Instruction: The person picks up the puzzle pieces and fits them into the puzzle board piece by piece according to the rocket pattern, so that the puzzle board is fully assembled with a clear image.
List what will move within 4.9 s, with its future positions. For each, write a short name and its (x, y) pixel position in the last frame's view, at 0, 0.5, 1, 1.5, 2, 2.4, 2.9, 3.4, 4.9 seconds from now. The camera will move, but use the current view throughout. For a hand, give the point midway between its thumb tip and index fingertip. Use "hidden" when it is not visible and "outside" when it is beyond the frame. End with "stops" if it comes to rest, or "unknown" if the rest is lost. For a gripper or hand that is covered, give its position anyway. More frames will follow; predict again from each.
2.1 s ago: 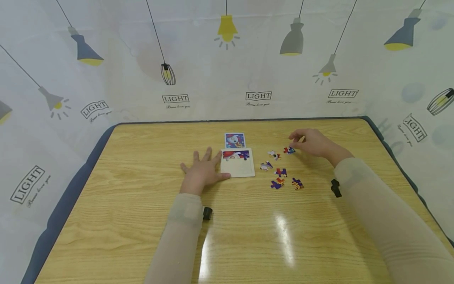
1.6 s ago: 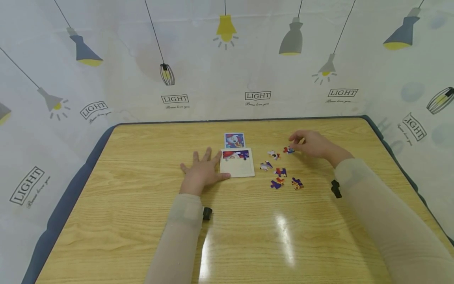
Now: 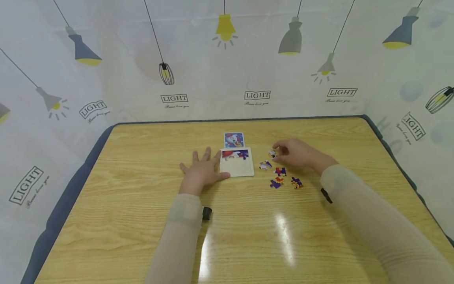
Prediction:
white and purple puzzle piece: (265, 165) (265, 165) (265, 165) (267, 167) (264, 170) (263, 168) (262, 168) (263, 169) (227, 161)
right hand: (271, 153) (270, 153) (262, 160) (260, 162) (261, 168) (263, 167) (263, 168) (265, 171) (230, 160)

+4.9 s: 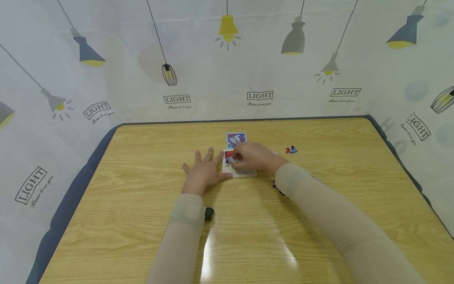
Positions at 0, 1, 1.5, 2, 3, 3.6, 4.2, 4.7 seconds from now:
white puzzle piece with black spot: (275, 153) (275, 153) (275, 153) (275, 153) (275, 155) (250, 155) (238, 159) (238, 160)
right hand: (233, 161) (227, 161) (228, 162) (249, 144) (272, 156) (249, 156) (237, 161) (237, 161)

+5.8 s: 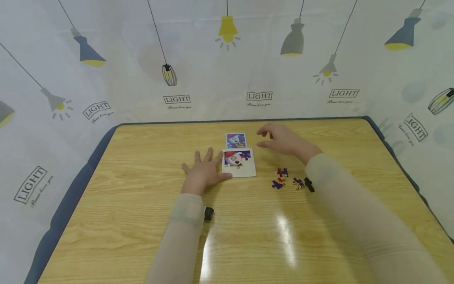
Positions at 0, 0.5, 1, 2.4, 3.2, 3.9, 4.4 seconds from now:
right hand: (256, 139) (280, 134) (286, 142) (293, 176) (293, 183) (291, 179) (282, 172)

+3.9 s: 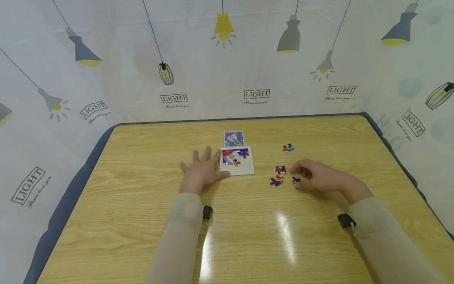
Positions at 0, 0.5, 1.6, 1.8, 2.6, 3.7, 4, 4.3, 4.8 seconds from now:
red and purple puzzle piece: (280, 170) (280, 170) (279, 166) (279, 166) (277, 167) (244, 155) stops
right hand: (289, 177) (280, 170) (278, 165) (279, 166) (276, 165) (245, 154) (246, 155) (241, 158) (241, 159)

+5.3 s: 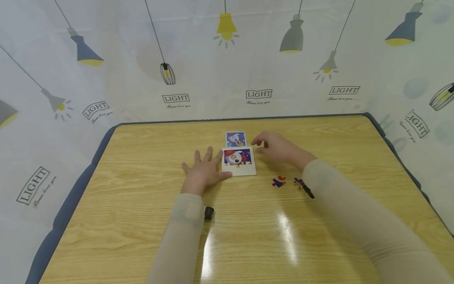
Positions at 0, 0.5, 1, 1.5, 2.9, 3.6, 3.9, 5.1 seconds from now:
red and light-blue puzzle piece: (290, 148) (290, 148) (290, 148) (290, 148) (290, 148) (290, 150) (286, 152) (273, 148)
right hand: (252, 148) (249, 158) (248, 159) (272, 135) (291, 175) (287, 149) (282, 152) (269, 149)

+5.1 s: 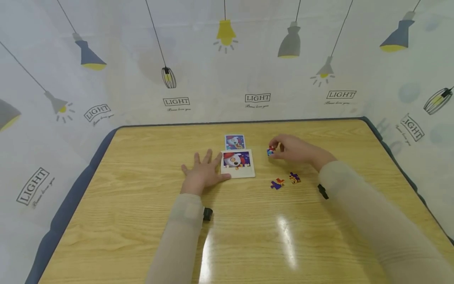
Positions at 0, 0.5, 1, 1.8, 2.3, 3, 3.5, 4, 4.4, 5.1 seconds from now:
red and light-blue puzzle piece: (272, 151) (232, 161) (228, 171) stops
right hand: (268, 152) (232, 161) (229, 172) (229, 171) (229, 171) (261, 163) (275, 179) (275, 186) (271, 183) (267, 184)

